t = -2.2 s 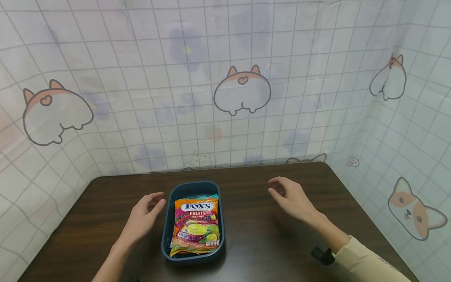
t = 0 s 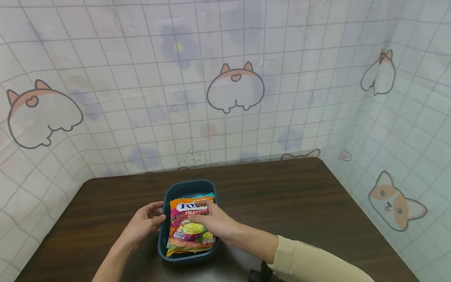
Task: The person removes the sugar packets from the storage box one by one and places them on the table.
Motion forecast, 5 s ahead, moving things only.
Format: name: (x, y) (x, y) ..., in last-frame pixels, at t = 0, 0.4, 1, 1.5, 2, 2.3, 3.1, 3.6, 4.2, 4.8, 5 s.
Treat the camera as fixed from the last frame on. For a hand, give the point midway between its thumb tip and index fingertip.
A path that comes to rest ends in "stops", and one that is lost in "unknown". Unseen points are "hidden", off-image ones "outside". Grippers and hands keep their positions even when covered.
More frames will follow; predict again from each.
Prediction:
orange Fox's Fruits candy packet: (192, 225) (189, 222) (187, 221) (186, 220) (188, 218) (192, 212) (219, 198) (240, 194) (245, 202) (243, 206) (243, 207)
right hand: (194, 207) (197, 204) (194, 206) (190, 212) (192, 209) (198, 203) (225, 192) (245, 188) (248, 196) (245, 201) (247, 202)

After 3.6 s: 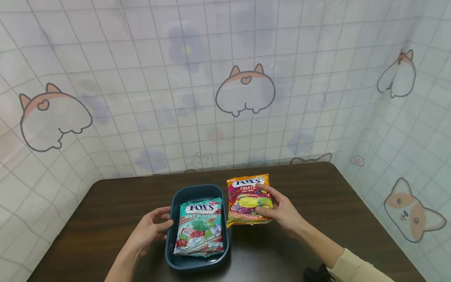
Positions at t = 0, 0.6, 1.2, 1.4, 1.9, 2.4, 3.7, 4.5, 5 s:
orange Fox's Fruits candy packet: (249, 200) (253, 210) (252, 214) (253, 216) (256, 221) stops
right hand: (255, 193) (258, 202) (254, 206) (256, 208) (224, 204) (205, 212) (202, 214) (200, 217) (197, 219)

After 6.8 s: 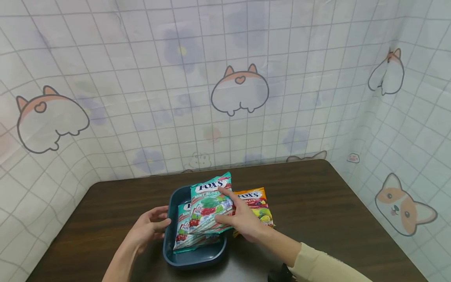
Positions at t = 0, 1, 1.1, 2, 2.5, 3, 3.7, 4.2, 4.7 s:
teal Fox's Mint Blossom candy packet: (211, 204) (239, 197) (244, 197) (270, 199) (284, 199) (290, 200) (281, 199) stops
right hand: (217, 198) (244, 193) (249, 192) (275, 193) (287, 193) (292, 193) (283, 191) (279, 192) (276, 195)

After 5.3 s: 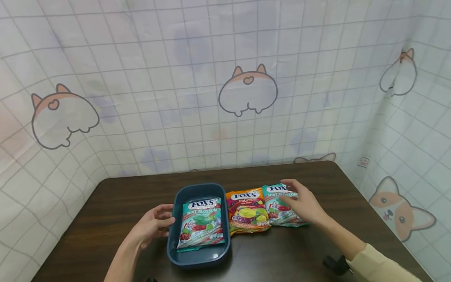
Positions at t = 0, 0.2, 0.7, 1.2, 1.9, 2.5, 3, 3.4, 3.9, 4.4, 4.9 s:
right hand: (277, 188) (263, 190) (236, 198) (218, 198) (206, 205) (205, 201) (205, 201) (205, 202) (206, 202) (205, 202) (202, 204)

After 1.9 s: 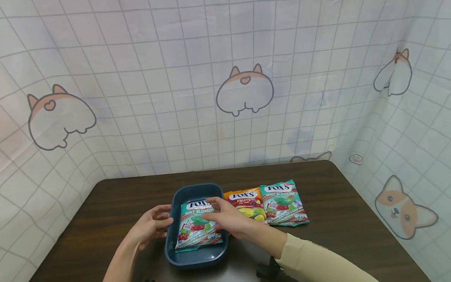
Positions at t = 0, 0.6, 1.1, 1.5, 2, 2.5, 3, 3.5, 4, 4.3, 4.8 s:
right hand: (204, 205) (203, 201) (203, 201) (203, 202) (204, 202) (203, 202) (200, 204) (198, 207) (195, 211) (193, 213) (191, 216)

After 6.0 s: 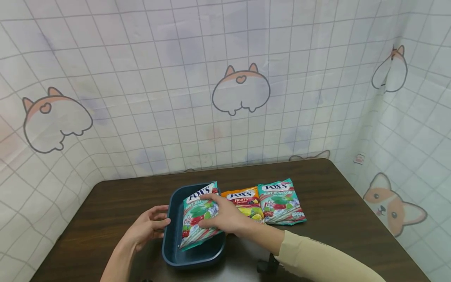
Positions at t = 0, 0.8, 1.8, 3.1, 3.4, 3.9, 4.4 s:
teal Fox's Mint Blossom candy packet: (200, 214) (227, 206) (263, 197) (301, 195) (307, 197) (319, 194) (325, 196)
right hand: (200, 206) (226, 197) (261, 190) (301, 186) (306, 188) (316, 185) (322, 187)

